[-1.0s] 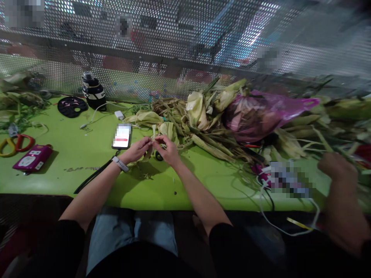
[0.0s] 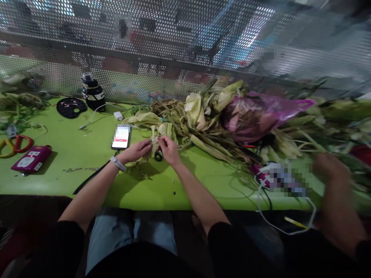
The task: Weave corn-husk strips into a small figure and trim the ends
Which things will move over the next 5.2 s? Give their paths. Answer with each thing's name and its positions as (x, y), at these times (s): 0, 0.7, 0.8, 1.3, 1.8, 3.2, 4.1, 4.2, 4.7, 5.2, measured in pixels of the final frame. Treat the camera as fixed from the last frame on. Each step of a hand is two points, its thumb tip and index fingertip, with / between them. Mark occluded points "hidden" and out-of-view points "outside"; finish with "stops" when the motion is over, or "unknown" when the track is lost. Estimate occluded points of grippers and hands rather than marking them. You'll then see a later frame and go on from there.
left hand: (153, 146)/(149, 151) (152, 143)/(152, 143) (151, 141)/(150, 141) (152, 142)/(151, 143) (154, 147)/(153, 149) (151, 142)/(153, 146) (152, 143)/(151, 149) stops
right hand: (158, 138)/(157, 143) (155, 141)/(152, 147) (153, 143)/(152, 146) (153, 143)/(154, 144) (154, 143)/(152, 143) (153, 144)/(150, 142) stops

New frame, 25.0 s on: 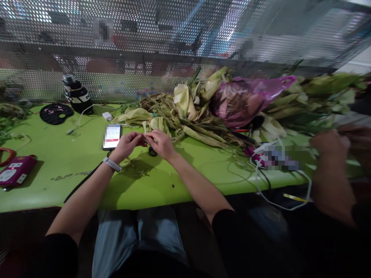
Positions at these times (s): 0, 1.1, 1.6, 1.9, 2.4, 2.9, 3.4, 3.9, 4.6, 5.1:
black-handled scissors: (152, 151) (152, 151) (152, 151) (153, 147) (152, 142) (147, 143) (147, 141) (147, 141) (152, 141) (154, 150)
left hand: (145, 136)/(144, 139) (145, 138)/(145, 138) (142, 135)/(141, 137) (140, 131)/(138, 134) (133, 128)/(133, 130) (131, 126)/(130, 130) (131, 128)/(130, 131) (130, 127)/(129, 130) (129, 126)/(129, 129) (142, 136)/(142, 138)
right hand: (146, 138)/(144, 137) (148, 136)/(144, 134) (151, 138)/(150, 139) (155, 152)/(156, 146) (153, 148)/(156, 147) (140, 143)/(145, 144) (139, 142)/(145, 144) (138, 142)/(147, 143) (148, 143)/(155, 145) (152, 137)/(151, 135)

